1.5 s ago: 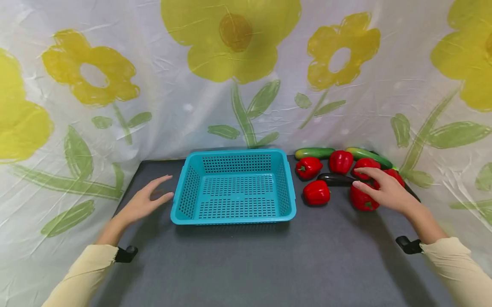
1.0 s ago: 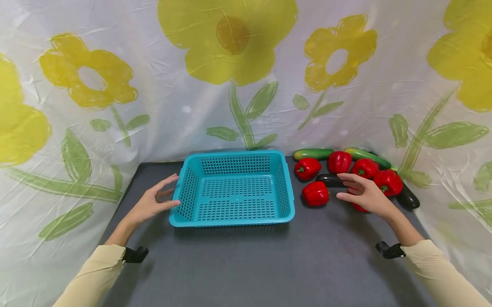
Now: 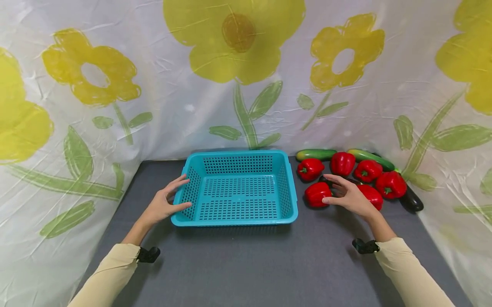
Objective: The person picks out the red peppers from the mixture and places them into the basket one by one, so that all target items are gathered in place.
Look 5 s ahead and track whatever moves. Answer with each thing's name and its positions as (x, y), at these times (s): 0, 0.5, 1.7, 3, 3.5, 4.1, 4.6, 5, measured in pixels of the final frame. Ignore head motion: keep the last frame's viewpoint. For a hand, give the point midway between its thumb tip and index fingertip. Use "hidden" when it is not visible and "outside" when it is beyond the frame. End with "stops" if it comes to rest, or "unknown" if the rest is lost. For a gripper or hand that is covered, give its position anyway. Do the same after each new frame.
red bell pepper: (317, 194) (317, 194) (319, 189) (311, 168) (295, 162) (277, 159) (262, 156) (250, 158)
right hand: (318, 186) (313, 189) (316, 184) (308, 163) (292, 157) (274, 152) (259, 151) (247, 153)

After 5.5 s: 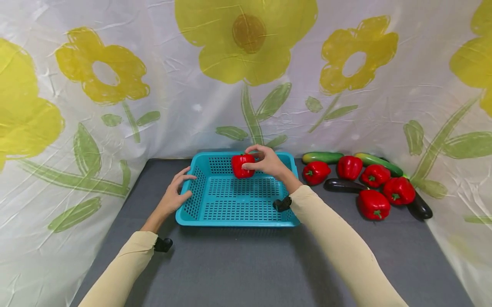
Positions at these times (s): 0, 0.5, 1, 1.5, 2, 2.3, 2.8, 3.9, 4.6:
red bell pepper: (243, 165) (233, 169) (227, 175) (226, 179) stops
right hand: (239, 159) (228, 163) (222, 169) (221, 173) (223, 173) (225, 172) (222, 174) stops

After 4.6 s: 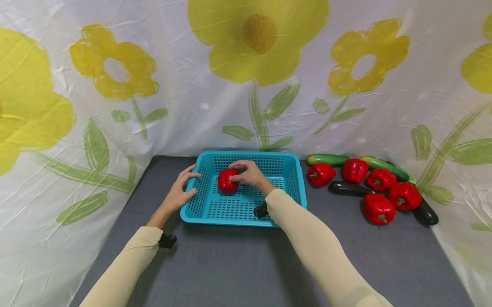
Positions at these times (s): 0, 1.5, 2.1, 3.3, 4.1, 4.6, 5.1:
right hand: (224, 173) (271, 158) (316, 159) (372, 184) (375, 199) (371, 202) (370, 202)

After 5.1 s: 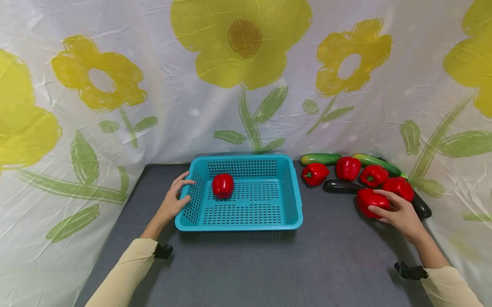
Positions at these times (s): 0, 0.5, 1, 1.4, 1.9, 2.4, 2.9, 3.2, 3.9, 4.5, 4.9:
red bell pepper: (372, 203) (371, 198) (365, 192) (354, 190) (342, 182) (326, 176) (311, 171) (303, 167) (283, 159) (266, 158) (260, 159)
right hand: (364, 199) (362, 197) (356, 193) (347, 190) (336, 182) (323, 172) (306, 163) (299, 161) (278, 155) (266, 152) (259, 153)

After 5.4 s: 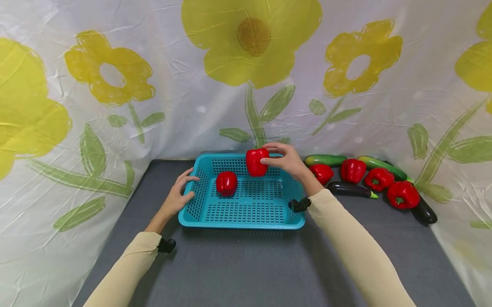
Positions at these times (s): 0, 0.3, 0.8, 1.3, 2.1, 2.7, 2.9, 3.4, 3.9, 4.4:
red bell pepper: (258, 162) (253, 164) (251, 169) (250, 174) (247, 182) stops
right hand: (257, 153) (253, 156) (250, 161) (248, 166) (245, 172) (245, 174) (246, 173) (248, 169) (255, 166) (261, 161)

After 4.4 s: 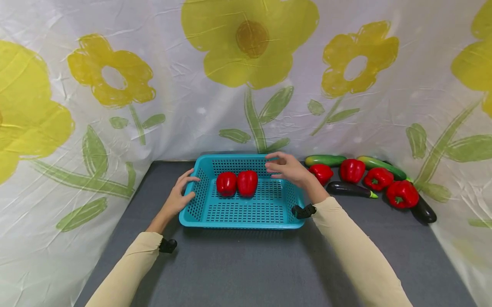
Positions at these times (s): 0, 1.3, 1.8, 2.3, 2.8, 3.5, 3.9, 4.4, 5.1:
red bell pepper: (320, 175) (320, 175) (320, 175) (320, 175) (320, 175) (318, 174) (319, 168) (320, 167) (321, 164)
right hand: (261, 161) (317, 160) (322, 166) (317, 168) (311, 168) (310, 168) (313, 164) stops

